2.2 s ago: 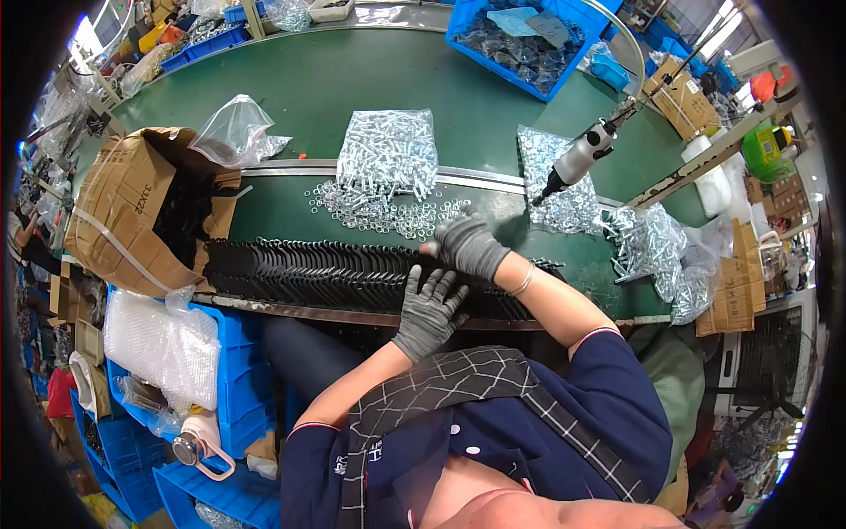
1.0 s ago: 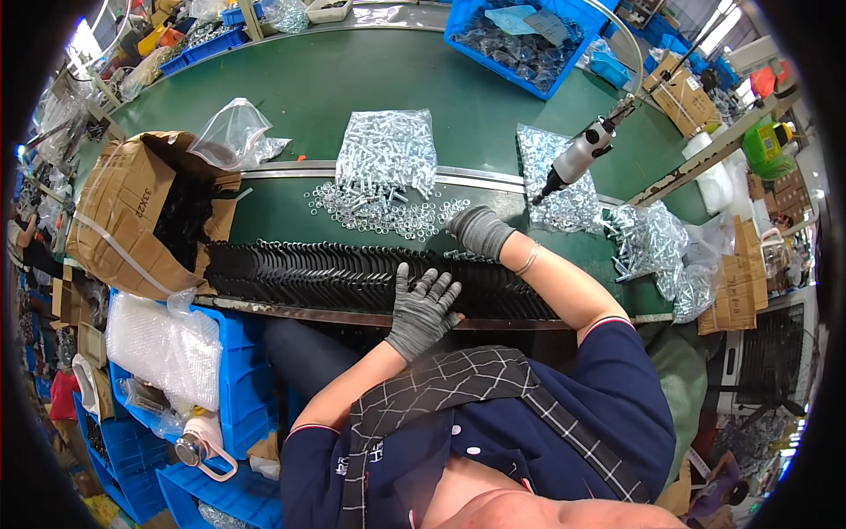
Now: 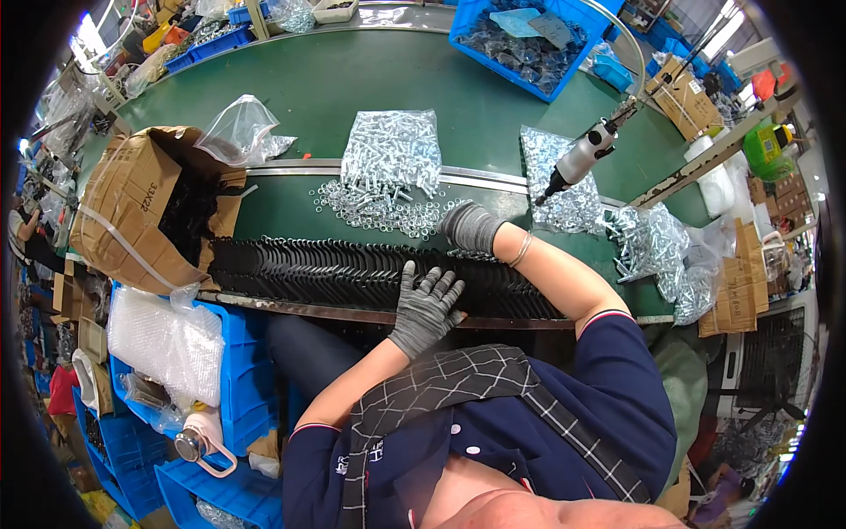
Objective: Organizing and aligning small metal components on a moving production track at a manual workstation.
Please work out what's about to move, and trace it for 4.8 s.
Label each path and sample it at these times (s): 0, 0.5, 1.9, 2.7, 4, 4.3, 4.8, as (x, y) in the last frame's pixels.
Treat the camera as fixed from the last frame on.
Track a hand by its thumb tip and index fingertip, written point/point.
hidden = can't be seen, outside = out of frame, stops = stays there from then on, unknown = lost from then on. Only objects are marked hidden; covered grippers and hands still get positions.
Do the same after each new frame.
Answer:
right hand: (455, 240)/(453, 234) (440, 259)/(438, 250) (430, 257)/(433, 234) (432, 198)/(429, 189) (433, 260)/(428, 253) stops

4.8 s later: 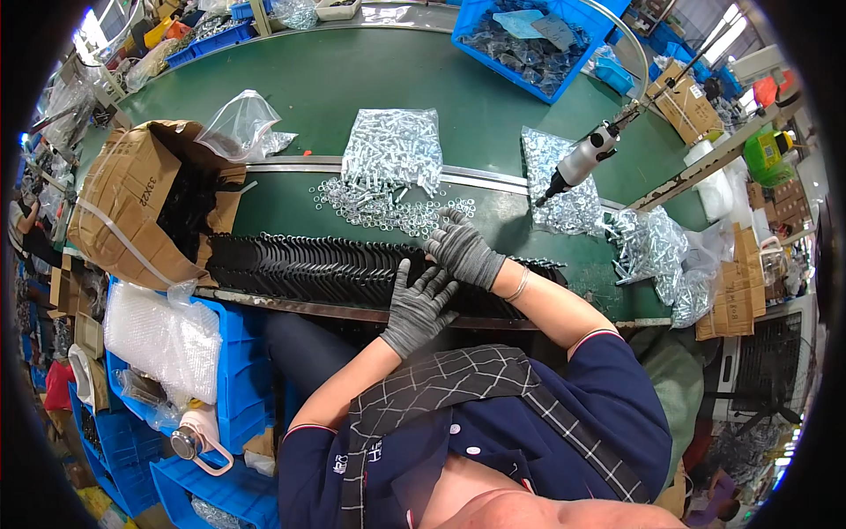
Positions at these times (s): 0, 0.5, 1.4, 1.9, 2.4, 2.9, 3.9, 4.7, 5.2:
left hand: (452, 315)/(453, 283) (453, 315)/(452, 284) (454, 315)/(453, 283) (450, 318)/(445, 284) (454, 317)/(452, 286) (440, 307)/(437, 280) stops
right hand: (430, 259)/(431, 249) (426, 259)/(428, 241) (421, 254)/(427, 235) (414, 196)/(411, 189) (454, 234)/(448, 226) (439, 234)/(441, 226) (442, 234)/(443, 230) (424, 259)/(423, 252) (410, 256)/(415, 241)

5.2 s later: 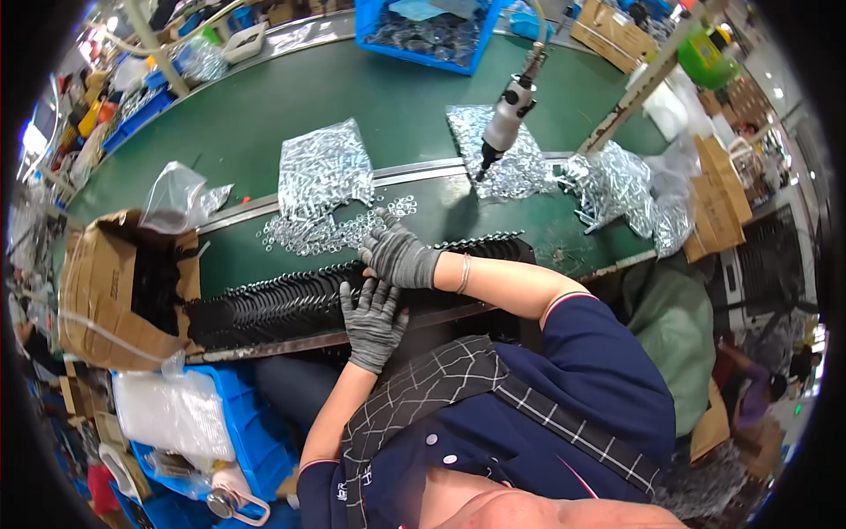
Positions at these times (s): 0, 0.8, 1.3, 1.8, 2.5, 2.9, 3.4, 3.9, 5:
left hand: (406, 310)/(395, 286) (406, 310)/(395, 286) (407, 311)/(395, 287) (405, 315)/(396, 288) (417, 312)/(408, 284) (384, 314)/(370, 280) (397, 324)/(384, 278) (376, 321)/(347, 274) (418, 316)/(401, 271)
right hand: (366, 270)/(367, 253) (367, 272)/(363, 244) (378, 275)/(368, 247) (430, 324)/(398, 285) (443, 321)/(416, 282) (422, 322)/(395, 289) (425, 322)/(396, 294) (429, 322)/(399, 294) (436, 323)/(410, 284)

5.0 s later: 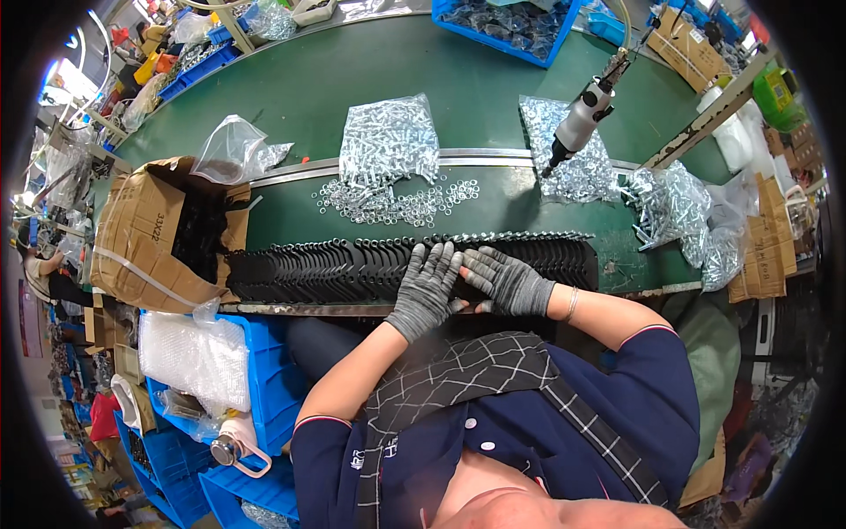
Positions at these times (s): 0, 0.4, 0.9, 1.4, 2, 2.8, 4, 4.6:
right hand: (479, 312)/(460, 268) (478, 300)/(458, 265) (439, 174)/(439, 170) (446, 181)/(450, 174) (456, 209)/(447, 207) (455, 234)/(456, 229) (449, 242)/(449, 219) (444, 238)/(446, 215)

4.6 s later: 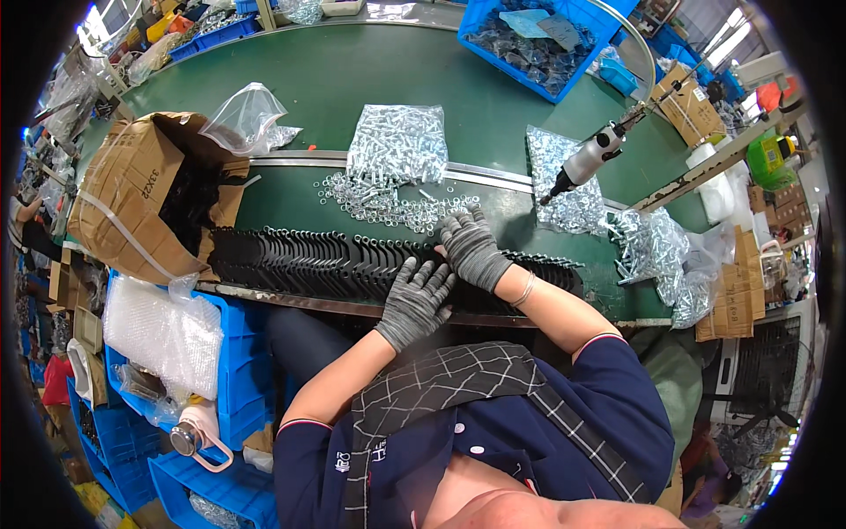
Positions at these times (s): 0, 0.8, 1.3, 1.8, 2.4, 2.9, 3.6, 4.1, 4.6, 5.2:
right hand: (440, 248)/(444, 226) (454, 215)/(455, 210) (462, 221)/(458, 218) (447, 234)/(450, 230) (434, 250)/(440, 235) (435, 248)/(438, 227) (433, 248)/(436, 226) (410, 201)/(398, 198) (450, 218)/(449, 211) (456, 224)/(454, 218)

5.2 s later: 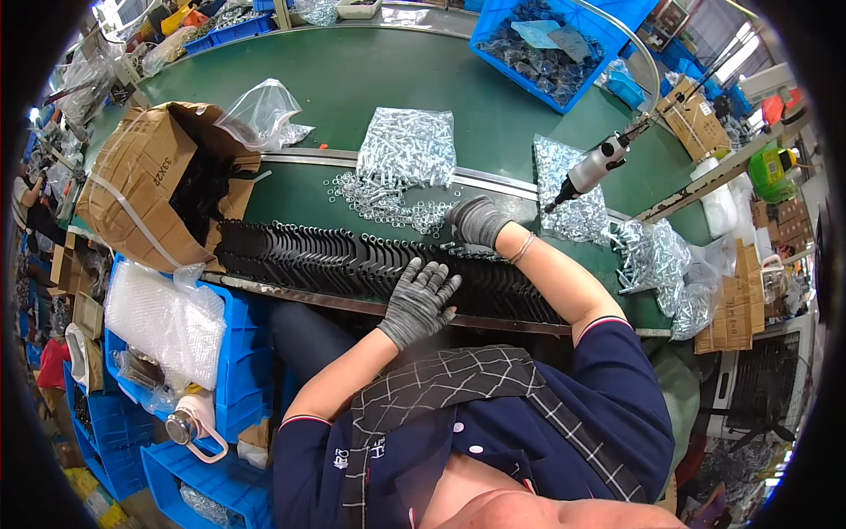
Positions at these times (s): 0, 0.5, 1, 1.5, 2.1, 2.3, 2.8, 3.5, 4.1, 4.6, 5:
right hand: (460, 229)/(458, 223) (439, 254)/(438, 245) (432, 255)/(431, 240) (432, 257)/(429, 232) (432, 256)/(426, 233) (434, 254)/(426, 232) (435, 255)/(433, 240) (431, 188)/(432, 182) (446, 232)/(444, 229) (461, 228)/(464, 223) (437, 229)/(441, 223)

